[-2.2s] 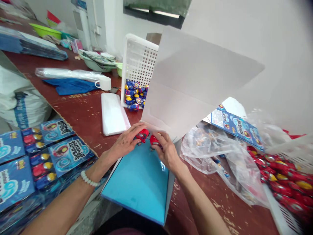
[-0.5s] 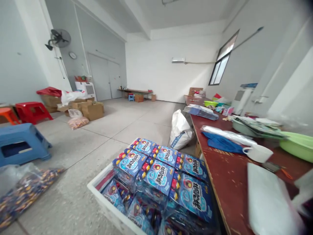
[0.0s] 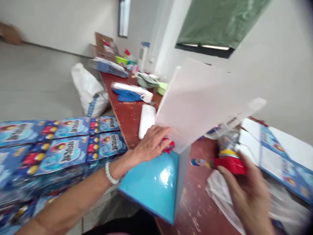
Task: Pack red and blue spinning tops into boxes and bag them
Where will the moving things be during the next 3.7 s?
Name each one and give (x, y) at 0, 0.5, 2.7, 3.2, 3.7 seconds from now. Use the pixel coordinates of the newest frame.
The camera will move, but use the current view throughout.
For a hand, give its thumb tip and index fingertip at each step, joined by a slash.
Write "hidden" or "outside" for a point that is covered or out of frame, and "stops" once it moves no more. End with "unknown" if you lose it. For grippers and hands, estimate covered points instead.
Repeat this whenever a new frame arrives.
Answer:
blue display box with white lid: (159, 163) (159, 163) hidden hidden (160, 146)
red spinning top with handle: (168, 145) (172, 146) (180, 151) stops
red spinning top with handle: hidden (192, 150) (193, 158) stops
stack of flat plastic bags: (147, 121) (147, 121) (147, 121) (148, 119) (139, 114)
left hand: (172, 144)/(174, 134) (170, 146)/(179, 141) (150, 140)/(153, 137) (151, 140)/(157, 135) (133, 129)/(139, 123)

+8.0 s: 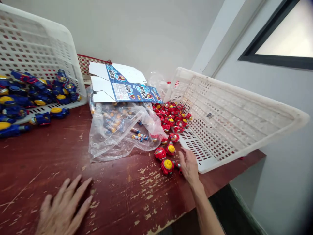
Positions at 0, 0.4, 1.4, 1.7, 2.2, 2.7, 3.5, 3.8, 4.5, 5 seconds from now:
red spinning top: (167, 167) (133, 180) (73, 217) (75, 209) (78, 210) (81, 205) (50, 187) (19, 193) stops
red spinning top: (180, 168) (180, 168) (180, 168) (180, 168) (180, 168) (180, 168) (181, 169) (131, 187) (71, 211) outside
blue-capped tube handle: hidden hidden (112, 195) (113, 197) (113, 204) (117, 194) (81, 169) (65, 176) stops
blue-capped tube handle: hidden hidden hidden hidden hidden hidden (134, 140) (134, 140) (133, 136) (102, 204)
left hand: (81, 199)/(92, 183) (135, 189)/(144, 170) (89, 193)/(89, 196) (94, 203)/(94, 199) (98, 211)/(97, 206) (97, 191)/(97, 193) (68, 179)/(65, 175) (126, 194)/(124, 174) (91, 188)/(93, 179) (89, 218)/(96, 209)
right hand: (179, 152)/(178, 148) (144, 168)/(135, 164) (113, 200)/(106, 194) (112, 205)/(106, 202) (109, 211)/(107, 208) (114, 197)/(112, 191) (178, 168)/(180, 158) (141, 186)/(138, 176) (134, 142)/(134, 138) (114, 203)/(105, 199)

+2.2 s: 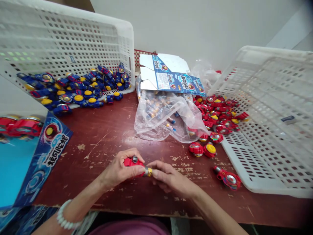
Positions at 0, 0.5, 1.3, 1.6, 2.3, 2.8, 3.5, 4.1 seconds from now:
red spinning top: (133, 163) (134, 161) (115, 143) (102, 140) stops
red spinning top: (230, 180) (230, 180) (223, 173) (174, 163) (132, 160) (127, 174) (134, 175) (131, 182)
blue-capped tube handle: (152, 172) (155, 166) (130, 138) (122, 140) stops
blue-capped tube handle: hidden hidden (174, 126) (174, 126) (172, 124) (151, 166) (155, 175) (152, 184)
left hand: (146, 170)/(143, 167) (145, 156)/(143, 158) (125, 141)/(123, 138) (164, 169)/(162, 153) (140, 152)/(139, 148) (140, 172)/(142, 168) (146, 184)/(146, 177) (143, 197)/(146, 187)
right hand: (152, 175)/(148, 173) (156, 166)/(153, 162) (217, 171)/(223, 161) (179, 168)/(176, 159) (171, 129)/(172, 126) (157, 169)/(150, 164) (154, 178)/(151, 178) (152, 184)/(149, 188)

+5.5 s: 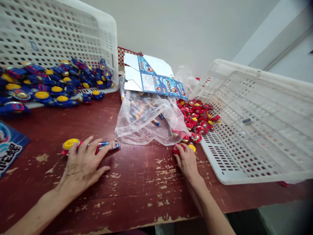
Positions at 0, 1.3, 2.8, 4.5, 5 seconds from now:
red spinning top: (90, 151) (75, 152) stops
red spinning top: (178, 150) (105, 180) (110, 179) (93, 158) (93, 158)
red spinning top: (192, 149) (192, 149) (192, 149) (129, 158) (130, 160)
blue-capped tube handle: (113, 146) (98, 140) stops
blue-capped tube handle: hidden (138, 171) (139, 173) (112, 145) (112, 145)
left hand: (107, 160)/(110, 146) (113, 172)/(114, 168) (123, 175)/(121, 171) (128, 145)/(130, 141) unknown
right hand: (177, 152)/(177, 145) (138, 177)/(133, 172) (137, 176)/(134, 171) (149, 109)/(152, 107) unknown

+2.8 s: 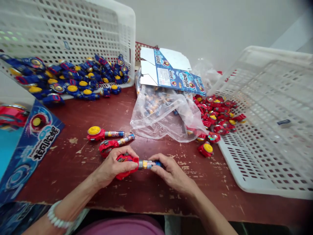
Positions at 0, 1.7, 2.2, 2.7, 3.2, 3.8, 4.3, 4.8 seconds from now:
red spinning top: (126, 166) (110, 145) stops
red spinning top: (206, 149) (141, 146) (140, 145) (140, 144) (134, 148) (127, 164) (124, 172) (124, 172)
blue-capped tube handle: (152, 164) (127, 136) stops
blue-capped tube handle: hidden hidden hidden hidden (165, 127) (154, 161) (152, 174) (149, 175)
left hand: (139, 163)/(136, 159) (142, 136)/(144, 133) unknown
right hand: (151, 166)/(148, 161) (163, 104)/(166, 101) unknown

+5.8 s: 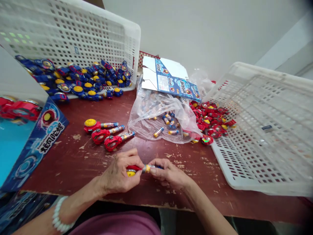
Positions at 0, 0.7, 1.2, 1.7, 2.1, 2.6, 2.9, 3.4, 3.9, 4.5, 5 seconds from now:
red spinning top: (133, 170) (129, 164) (129, 159) (128, 156) (123, 150) (117, 142) stops
red spinning top: (207, 140) (207, 140) (207, 140) (207, 140) (207, 140) (212, 145) (153, 155) (130, 157) (124, 163) (130, 160) (101, 125)
blue-capped tube handle: (153, 168) (151, 170) (151, 165) (146, 158) (141, 149) (134, 137) stops
blue-capped tube handle: (158, 132) (158, 132) (158, 132) (158, 132) (158, 132) (158, 132) (158, 132) (157, 132) (148, 158) (149, 159) (114, 121)
left hand: (140, 169)/(142, 170) (137, 165)/(138, 164) (137, 160)/(138, 160) (136, 156)/(137, 157) (131, 150)/(132, 150) (141, 153)/(146, 147) (160, 156)/(160, 149) (137, 150)/(136, 147) (135, 156)/(134, 156) (141, 160)/(139, 159) (113, 122)/(109, 118)
right hand: (148, 171)/(146, 174) (148, 173)/(148, 162) (151, 166)/(150, 163) (154, 154)/(152, 162) (166, 143)/(163, 142) (208, 143)/(212, 140) (157, 164)/(161, 149) (159, 137)/(157, 135) (150, 163)/(146, 158) (152, 155)/(153, 163) (193, 139)/(197, 133)

